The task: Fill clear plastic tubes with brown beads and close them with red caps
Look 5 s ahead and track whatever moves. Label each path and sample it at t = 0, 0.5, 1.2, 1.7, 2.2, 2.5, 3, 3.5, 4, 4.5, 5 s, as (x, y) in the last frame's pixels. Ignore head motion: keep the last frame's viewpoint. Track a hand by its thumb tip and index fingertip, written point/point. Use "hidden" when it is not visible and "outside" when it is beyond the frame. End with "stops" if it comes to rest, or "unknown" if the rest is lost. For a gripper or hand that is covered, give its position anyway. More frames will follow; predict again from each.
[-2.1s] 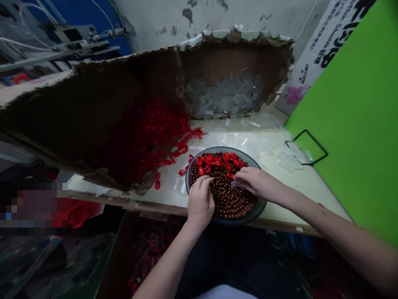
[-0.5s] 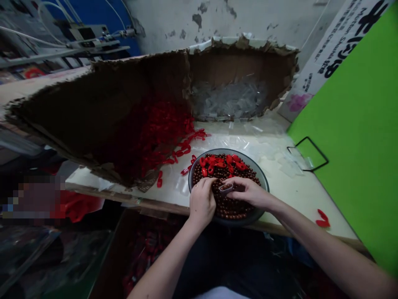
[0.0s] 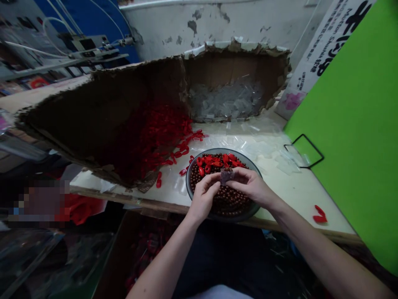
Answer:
clear plastic tube: (226, 176) (225, 194) (219, 181) (220, 178) (223, 188) (218, 183) (215, 179) (222, 185) (225, 186) (225, 191) (225, 191)
left hand: (221, 182)/(224, 175) (225, 195)/(228, 193) (221, 192)/(220, 178) (220, 188)/(221, 174) (224, 190)/(226, 183) (220, 192)/(222, 179) (213, 184)/(216, 176) (224, 187)/(225, 180) (213, 175)/(226, 181) (228, 190)/(228, 182) (229, 191)/(228, 183)
right hand: (226, 186)/(224, 179) (230, 194)/(227, 192) (234, 193)/(234, 190) (238, 179)/(236, 177) (230, 192)/(231, 189) (236, 191)/(237, 188) (235, 180)/(234, 180) (240, 177)/(230, 169) (243, 176)/(233, 166) (237, 181)/(228, 171) (238, 182)/(229, 172)

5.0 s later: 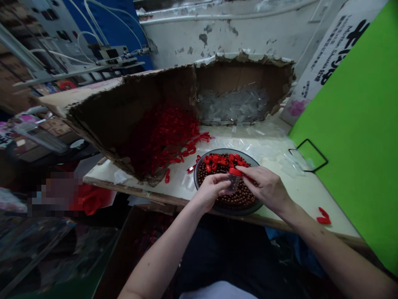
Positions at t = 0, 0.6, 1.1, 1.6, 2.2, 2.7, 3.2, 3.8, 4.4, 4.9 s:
clear plastic tube: (232, 184) (230, 185) (230, 184) (230, 186) (229, 186) (230, 171) (232, 164) (230, 166) (226, 166) (241, 181)
red cap: (235, 172) (235, 174) (238, 172) (235, 177) (235, 179) (235, 164) (239, 157) (234, 161) (231, 160) (250, 176)
left hand: (236, 182)/(235, 177) (234, 182)/(234, 177) (233, 183)/(234, 177) (235, 185)/(236, 178) (234, 184)/(238, 178) (238, 178)/(235, 159) (235, 169)/(234, 156) (232, 171)/(233, 158) (235, 166)/(233, 161) (250, 177)/(253, 182)
right hand: (244, 176)/(236, 167) (246, 180)/(235, 170) (249, 179)/(238, 168) (249, 184)/(238, 174) (240, 185)/(235, 176) (240, 168)/(236, 161) (242, 159)/(238, 152) (238, 163)/(234, 158) (236, 163)/(230, 158) (245, 145)/(229, 146)

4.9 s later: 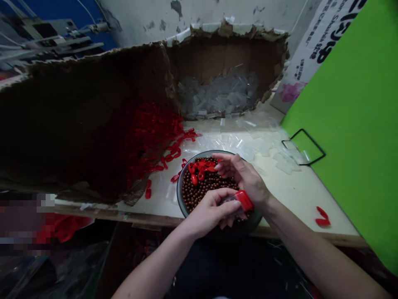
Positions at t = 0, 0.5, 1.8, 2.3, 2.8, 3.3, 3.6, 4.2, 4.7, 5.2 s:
clear plastic tube: hidden hidden hidden (246, 174) (235, 182) (232, 193) (229, 194) (221, 199) (222, 194) (223, 190)
left hand: (244, 203)/(247, 204) (248, 208)/(247, 210) (132, 253)/(130, 257) (153, 219)/(145, 207) (204, 195)/(205, 181) (200, 196)/(204, 181) (201, 195)/(205, 182) (198, 194)/(203, 182) (200, 194)/(206, 181) (216, 197)/(216, 181)
right hand: (235, 158)/(214, 157) (247, 155)/(224, 156) (256, 167)/(256, 163) (253, 178)/(248, 171) (239, 187)/(229, 173) (235, 193)/(229, 190) (231, 186)/(228, 190) (225, 198)/(223, 190) (221, 196)/(218, 198) (226, 193)/(225, 183)

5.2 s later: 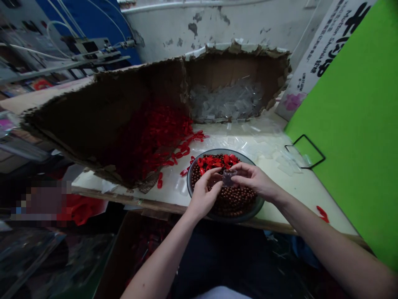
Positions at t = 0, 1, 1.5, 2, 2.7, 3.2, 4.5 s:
clear plastic tube: (228, 177) (221, 177) (218, 175) (214, 175) (218, 180) (222, 180) (238, 217)
red cap: hidden hidden hidden (224, 163) (224, 171) (225, 172) (250, 214)
left hand: (222, 182)/(222, 170) (222, 184)/(222, 172) (217, 179)/(217, 172) (213, 172)/(213, 171) (218, 177)/(220, 173) (222, 178)/(226, 175) (252, 211)/(246, 222)
right hand: (231, 179)/(229, 173) (238, 177)/(232, 173) (235, 171)/(233, 171) (222, 165)/(225, 162) (229, 182)/(221, 164) (229, 177)/(222, 165) (229, 178)/(207, 183)

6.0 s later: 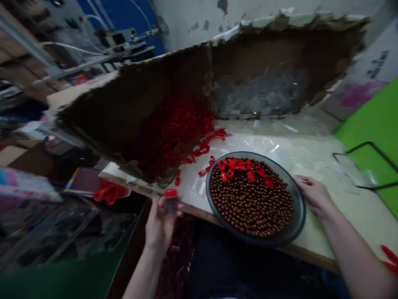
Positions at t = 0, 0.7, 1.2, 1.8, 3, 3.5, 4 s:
clear plastic tube: (170, 205) (178, 212) hidden hidden hidden hidden hidden
red cap: (170, 194) (178, 199) hidden hidden hidden hidden hidden
clear plastic tube: (301, 180) (286, 182) (270, 192) (247, 195) (250, 195) (262, 192) (259, 202)
left hand: (159, 197)/(173, 194) (178, 204)/(181, 200) (155, 229)/(150, 226) (207, 194)/(204, 181) (229, 187)/(234, 179) (252, 196)/(251, 180) (254, 206)/(259, 195)
right hand: (290, 177)/(293, 178) (284, 187)/(288, 176) (272, 194)/(268, 192) (248, 201)/(246, 196) (251, 200)/(245, 198) (267, 197)/(262, 180) (264, 210)/(261, 194)

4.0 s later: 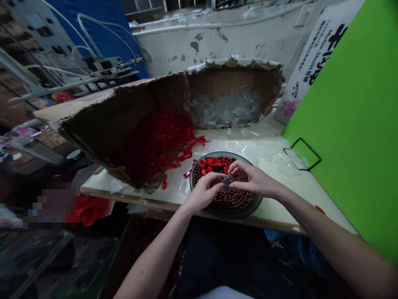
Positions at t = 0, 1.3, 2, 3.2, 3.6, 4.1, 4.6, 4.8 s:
clear plastic tube: (228, 181) (223, 166) (223, 166) (216, 163) (215, 164) (224, 168) (221, 171) (219, 172)
red cap: hidden hidden hidden hidden (233, 164) (230, 165) (226, 167) (224, 167)
left hand: (225, 184)/(228, 177) (223, 173)/(223, 163) (227, 175)/(227, 166) (218, 162)/(219, 161) (219, 163)/(220, 160) (226, 169)/(230, 167) (225, 170)/(229, 169) (224, 168)/(227, 170)
right hand: (231, 185)/(229, 175) (229, 173)/(227, 165) (228, 173)/(225, 165) (241, 165)/(239, 164) (233, 166)/(232, 163) (233, 168)/(228, 163) (231, 171)/(223, 165) (228, 173)/(221, 163)

